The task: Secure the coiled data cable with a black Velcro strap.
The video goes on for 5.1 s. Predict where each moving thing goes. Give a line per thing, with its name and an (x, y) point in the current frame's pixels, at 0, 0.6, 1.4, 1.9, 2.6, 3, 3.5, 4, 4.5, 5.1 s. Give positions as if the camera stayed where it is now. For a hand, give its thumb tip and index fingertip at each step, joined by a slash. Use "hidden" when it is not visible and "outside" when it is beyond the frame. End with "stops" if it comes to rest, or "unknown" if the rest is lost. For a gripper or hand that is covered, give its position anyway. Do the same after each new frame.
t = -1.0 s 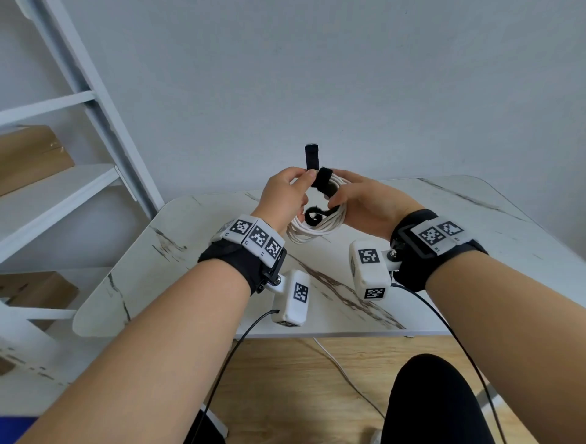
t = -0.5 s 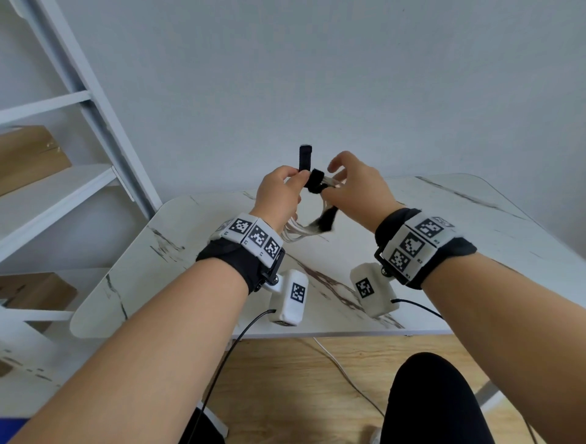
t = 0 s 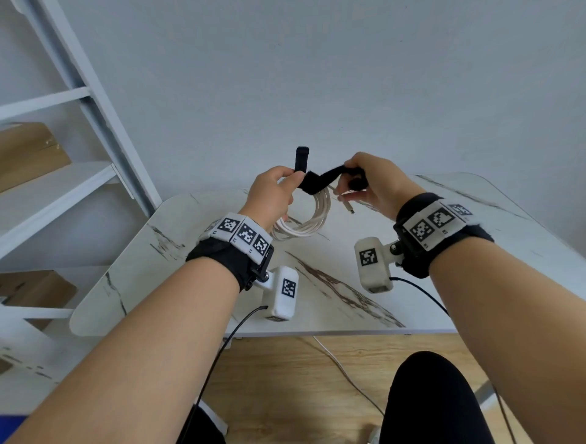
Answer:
coiled white data cable: (303, 209) (316, 199) (308, 195) (306, 196) (306, 211) (307, 216) (305, 218) (301, 219) (306, 214) (307, 200)
black Velcro strap: (315, 180) (321, 164) (310, 164) (310, 161) (317, 175) (319, 185) (318, 188) (309, 190) (311, 182) (302, 171)
left hand: (299, 171)/(299, 176) (308, 160)/(312, 168) (294, 156)/(299, 164) (293, 156)/(297, 162) (302, 170)/(306, 174) (307, 178)/(308, 178) (308, 183)/(313, 186) (301, 180)/(300, 188) (302, 173)/(301, 180) (289, 174)/(297, 180)
right hand: (348, 167)/(341, 178) (342, 185)/(342, 207) (340, 152)/(314, 181) (310, 180)/(313, 162) (329, 163)/(324, 156) (323, 174)/(334, 159) (322, 173)/(314, 171) (320, 188)/(318, 185) (320, 175)/(312, 189) (324, 168)/(318, 189)

